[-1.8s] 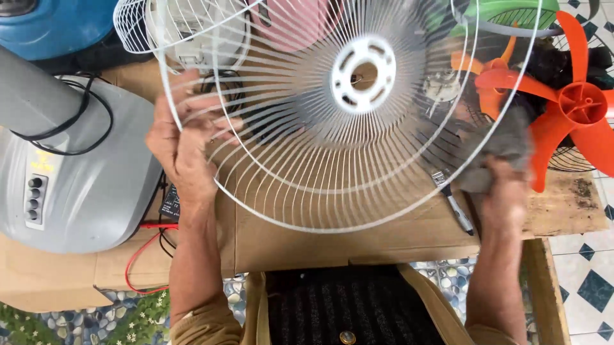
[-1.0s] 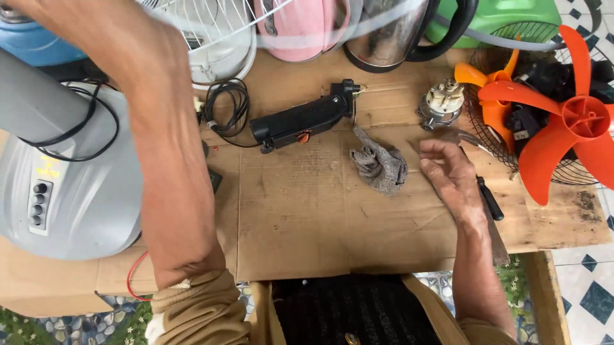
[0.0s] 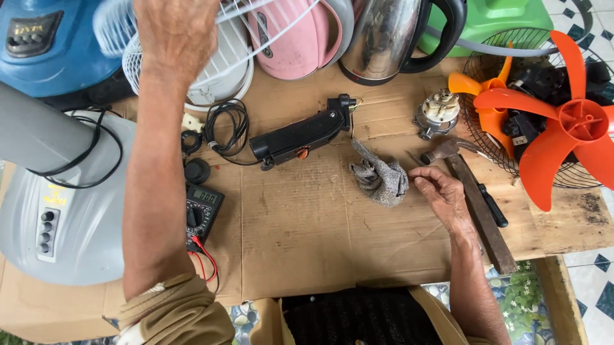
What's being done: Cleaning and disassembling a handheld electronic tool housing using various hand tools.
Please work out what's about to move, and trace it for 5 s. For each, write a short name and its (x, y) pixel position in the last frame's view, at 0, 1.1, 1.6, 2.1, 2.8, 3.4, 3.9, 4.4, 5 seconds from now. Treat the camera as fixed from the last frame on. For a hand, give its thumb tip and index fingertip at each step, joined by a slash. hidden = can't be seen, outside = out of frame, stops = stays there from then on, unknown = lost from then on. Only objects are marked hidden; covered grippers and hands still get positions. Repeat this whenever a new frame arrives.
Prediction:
white wire fan grille: (144, 21) (214, 43) stops
grey cleaning rag: (381, 178) (381, 178) (381, 178) (381, 178) (384, 158) (317, 134) (293, 158) (370, 125) (313, 140)
black plastic housing with cord: (301, 134) (301, 134) (301, 134) (301, 134) (306, 137) (305, 158) (330, 145) (325, 156) (313, 162)

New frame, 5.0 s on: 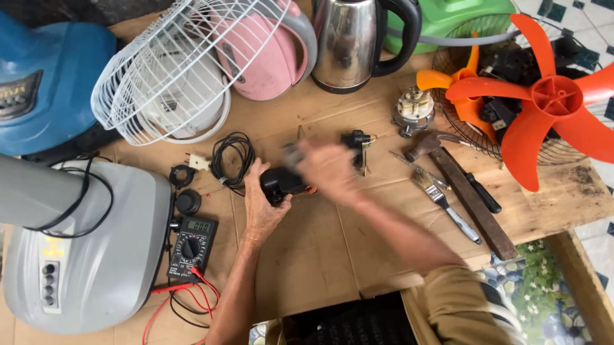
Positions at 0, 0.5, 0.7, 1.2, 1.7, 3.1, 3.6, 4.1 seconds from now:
grey cleaning rag: (295, 154) (340, 137) (269, 172) (332, 136) (304, 140) (291, 149) (329, 117) (337, 128)
black plastic housing with cord: (297, 175) (310, 172) (327, 163) (309, 172) (309, 174) (297, 169) (299, 164) (300, 161)
left hand: (289, 198)/(258, 159) (289, 196)/(254, 158) (289, 197)/(248, 158) (290, 196)/(259, 162) (289, 195)/(272, 177) (286, 198)/(260, 176) (286, 197)/(260, 177) (284, 192)/(261, 168)
right hand: (304, 161)/(301, 147) (347, 147)/(349, 135) (279, 179)/(281, 170) (342, 150)/(343, 135) (308, 146)/(308, 133) (294, 167)/(292, 149) (333, 139)/(335, 125) (340, 155)/(348, 135)

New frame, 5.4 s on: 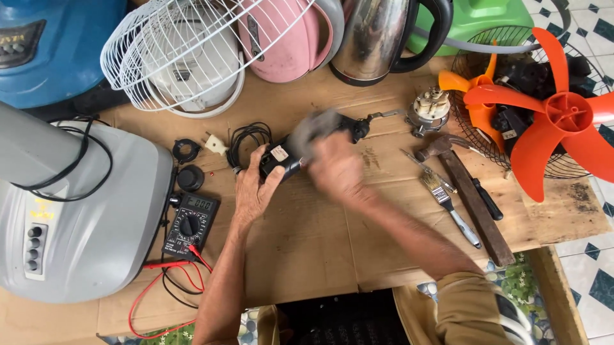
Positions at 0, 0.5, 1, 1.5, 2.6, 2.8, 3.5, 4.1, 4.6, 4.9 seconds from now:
grey cleaning rag: (313, 132) (317, 122) (258, 195) (341, 99) (320, 165) (432, 160) (502, 185) (514, 194) stops
black plastic housing with cord: (299, 150) (292, 144) (298, 137) (302, 147) (311, 139) (319, 148) (319, 155) stops
large red-orange five-blade fan propeller: (568, 112) (568, 112) (568, 112) (568, 112) (568, 112) (568, 112) (568, 112) (587, 116) (560, 88) (540, 89)
left hand: (279, 167)/(269, 144) (252, 156)/(262, 151) (255, 156)/(260, 148) (273, 173)/(267, 147) (294, 174)/(280, 150) (301, 179)/(285, 155) (294, 183)/(293, 158) stops
right hand: (319, 163)/(320, 152) (326, 148)/(326, 145) (258, 226)/(256, 201) (345, 107)/(348, 107) (334, 192)/(325, 172) (416, 188)/(427, 155) (497, 221)/(501, 200) (504, 167)/(528, 135) (511, 128)/(503, 112) (492, 148)/(483, 120)

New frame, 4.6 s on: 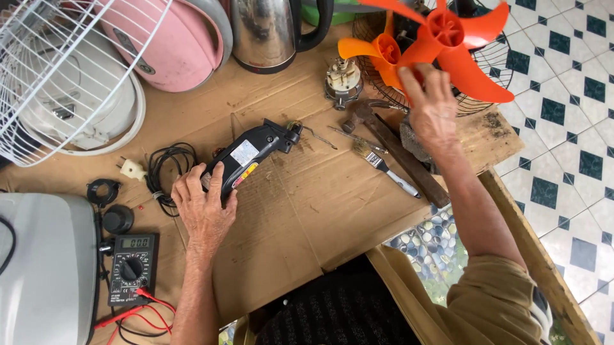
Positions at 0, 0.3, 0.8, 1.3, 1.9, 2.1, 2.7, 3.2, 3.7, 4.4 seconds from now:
large red-orange five-blade fan propeller: (444, 30) (428, 34) (443, 34) (437, 36) stops
small paintbrush: (385, 169) (385, 169) (385, 169) (385, 169) (400, 181) (406, 186) (372, 180) (360, 179) (354, 182) (332, 192)
thin clear-handled screwdriver: (361, 141) (361, 141) (361, 141) (361, 141) (361, 141) (346, 154) stops
left hand: (230, 190)/(218, 164) (232, 188)/(216, 164) (233, 187)/(208, 160) (232, 186)/(208, 162) (233, 187)/(208, 160) (232, 187)/(208, 160) (232, 187)/(209, 162) (234, 189)/(206, 161) (233, 192)/(213, 165) (235, 195)/(214, 169)
right hand: (415, 78)/(404, 65) (407, 100)/(391, 77) (435, 63)/(433, 45) (425, 117)/(409, 75) (362, 158)/(368, 141) (356, 171)/(363, 149) (401, 174)/(413, 152) (382, 183)/(389, 172) (374, 189)/(381, 181) (369, 164)/(373, 151)

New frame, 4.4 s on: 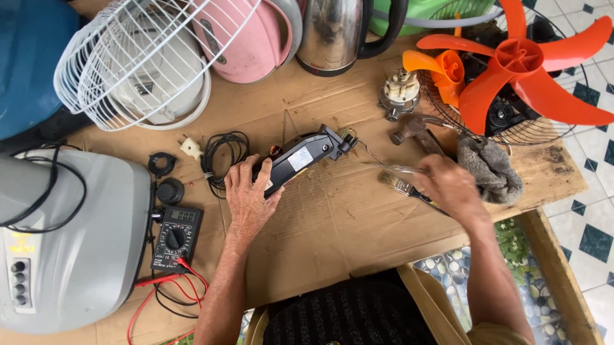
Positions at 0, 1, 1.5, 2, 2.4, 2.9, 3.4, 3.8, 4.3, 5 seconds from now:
thin clear-handled screwdriver: (398, 168) (360, 156) (356, 161) (358, 156) (354, 158) (344, 138) (328, 121) (326, 127) (333, 124) (335, 134)
right hand: (417, 181)/(423, 168) (367, 161)/(374, 156) (361, 165)/(369, 162) (369, 165)/(368, 158) (360, 167)/(363, 160) (340, 141)/(342, 132) (306, 120)/(314, 108) (318, 122)/(313, 106) (318, 129)/(320, 113) (340, 126)/(340, 119)

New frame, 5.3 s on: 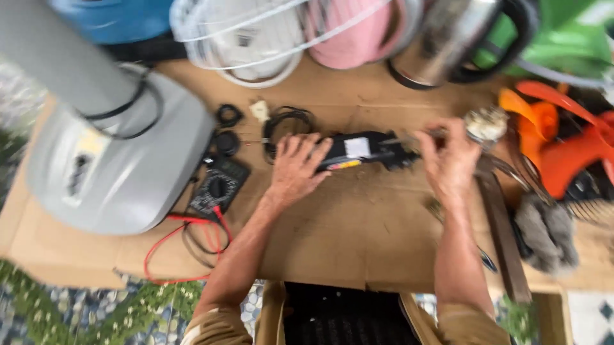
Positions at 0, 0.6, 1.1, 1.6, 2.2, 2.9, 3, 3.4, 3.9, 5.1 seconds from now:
thin clear-handled screwdriver: (414, 137) (413, 141) (416, 141) (411, 140) (420, 140) (422, 138) (423, 137) (416, 140) (426, 135) (408, 151)
left hand: (328, 174)/(330, 141) (330, 171)/(329, 138) (325, 174)/(316, 131) (323, 174)/(316, 135) stops
right hand: (417, 132)/(431, 125) (404, 136)/(415, 128) (411, 131)/(430, 124) (409, 133)/(417, 122) (422, 135)/(426, 127) (416, 133)/(430, 129) (421, 128)/(439, 121) (413, 137)/(419, 127) (431, 129)/(445, 117) (400, 155)/(397, 146)

